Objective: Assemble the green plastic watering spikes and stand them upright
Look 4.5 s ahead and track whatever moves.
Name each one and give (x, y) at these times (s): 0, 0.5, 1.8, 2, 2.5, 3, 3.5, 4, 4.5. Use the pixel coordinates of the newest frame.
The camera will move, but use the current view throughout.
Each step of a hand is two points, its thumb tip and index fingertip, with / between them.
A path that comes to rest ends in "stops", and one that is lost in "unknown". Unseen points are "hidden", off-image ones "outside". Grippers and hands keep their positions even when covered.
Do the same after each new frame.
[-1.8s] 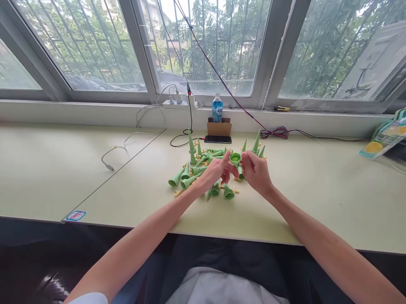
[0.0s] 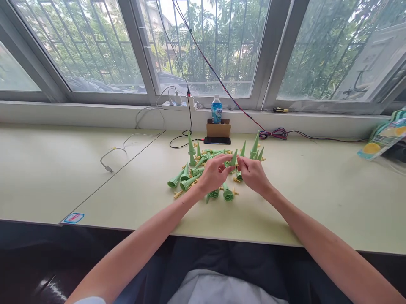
green plastic watering spike with yellow valve: (233, 160) (233, 160) (237, 168) (235, 165) stops
left hand: (234, 166)/(241, 159) (234, 166)/(240, 154) (241, 167)/(232, 172) (243, 169)/(234, 171) (241, 169)/(236, 168) (241, 167)/(227, 169) (232, 154)/(234, 169) (236, 157)/(230, 171) (238, 163)/(230, 174)

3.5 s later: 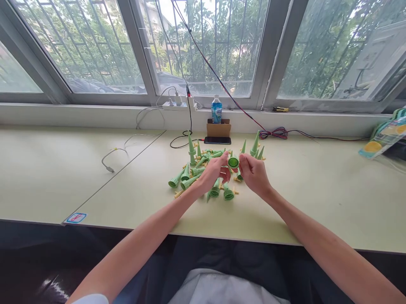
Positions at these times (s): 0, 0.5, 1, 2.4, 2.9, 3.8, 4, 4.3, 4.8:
left hand: (232, 153)/(234, 169) (236, 157)/(231, 171) (238, 163)/(231, 173) (226, 151)/(225, 176) (236, 157)/(235, 180) (243, 173)/(236, 171) (243, 173)/(236, 171) (243, 171)/(240, 167) (242, 170)/(241, 168)

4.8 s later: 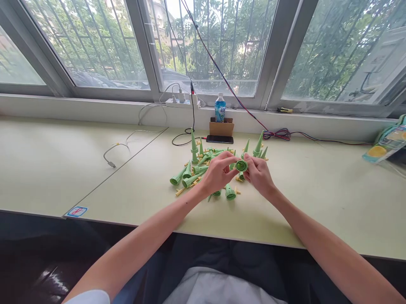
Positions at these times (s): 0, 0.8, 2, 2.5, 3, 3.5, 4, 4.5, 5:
green plastic watering spike with yellow valve: (241, 165) (243, 160) (240, 160) (244, 156) (241, 162) (244, 166) (243, 171) (240, 167) (241, 163)
left hand: (245, 169)/(244, 167) (238, 153)/(236, 168) (244, 168)/(241, 164) (243, 160)/(237, 160) (241, 155)/(241, 178) (242, 159)/(241, 174) (245, 167)/(234, 170) (247, 170)/(240, 164) (243, 169)/(240, 159)

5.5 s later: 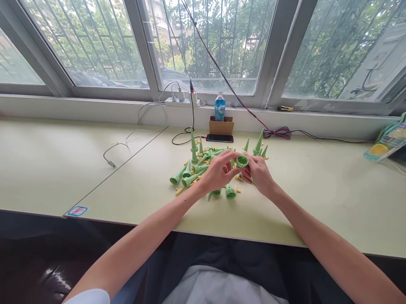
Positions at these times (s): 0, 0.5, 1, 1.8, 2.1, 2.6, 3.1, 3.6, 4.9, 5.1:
left hand: (244, 169)/(244, 162) (246, 165)/(237, 172) (236, 151)/(243, 175) (243, 160)/(236, 170) (247, 168)/(240, 169) (244, 169)/(242, 168) (243, 167)/(243, 164) (243, 162)/(238, 156) (245, 165)/(235, 172) (247, 167)/(239, 171)
right hand: (242, 151)/(249, 170) (252, 148)/(252, 167) (247, 153)/(248, 171) (245, 155)/(248, 171) (245, 154)/(251, 170) (245, 153)/(250, 172) (246, 151)/(250, 171) (250, 150)/(252, 167) (245, 152)/(249, 169) (246, 151)/(250, 171)

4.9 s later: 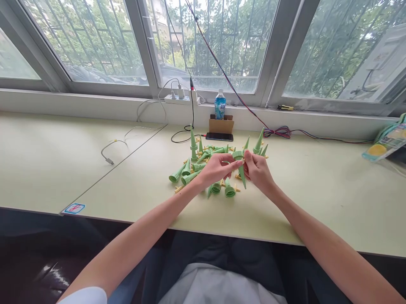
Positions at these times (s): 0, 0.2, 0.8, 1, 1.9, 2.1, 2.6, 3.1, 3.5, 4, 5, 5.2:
green plastic watering spike with yellow valve: (241, 167) (240, 166) (241, 161) (241, 160) (240, 156) (237, 160) (238, 162) (238, 163) (239, 163) (239, 158) (242, 155) (243, 154)
left hand: (245, 163)/(235, 171) (246, 166)/(238, 170) (245, 167)/(244, 163) (245, 165)/(243, 162) (234, 147)/(238, 168) (235, 149)/(241, 172) (239, 153)/(240, 170) (242, 157)/(238, 167) (243, 159)/(236, 167) (247, 164)/(239, 166) (243, 164)/(246, 159) (241, 159)/(242, 156)

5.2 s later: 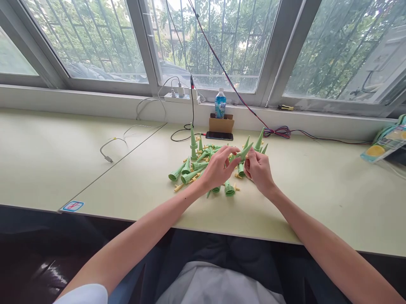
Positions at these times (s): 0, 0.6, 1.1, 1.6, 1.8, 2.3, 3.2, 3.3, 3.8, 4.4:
green plastic watering spike with yellow valve: (243, 154) (239, 160) (239, 165) (240, 165) (240, 162) (242, 162) (238, 160) (239, 162) (239, 163) (238, 156)
left hand: (241, 158)/(242, 155) (241, 151)/(238, 172) (242, 156)/(236, 168) (247, 167)/(239, 168) (246, 167)/(241, 165) (243, 169)/(245, 162) (239, 149)/(241, 171) (242, 152)/(243, 171) (245, 160)/(237, 167) (247, 166)/(239, 168)
right hand: (249, 146)/(251, 165) (245, 152)/(246, 167) (244, 151)/(247, 168) (246, 149)/(249, 169) (244, 149)/(250, 168) (239, 154)/(250, 169) (245, 149)/(248, 169) stops

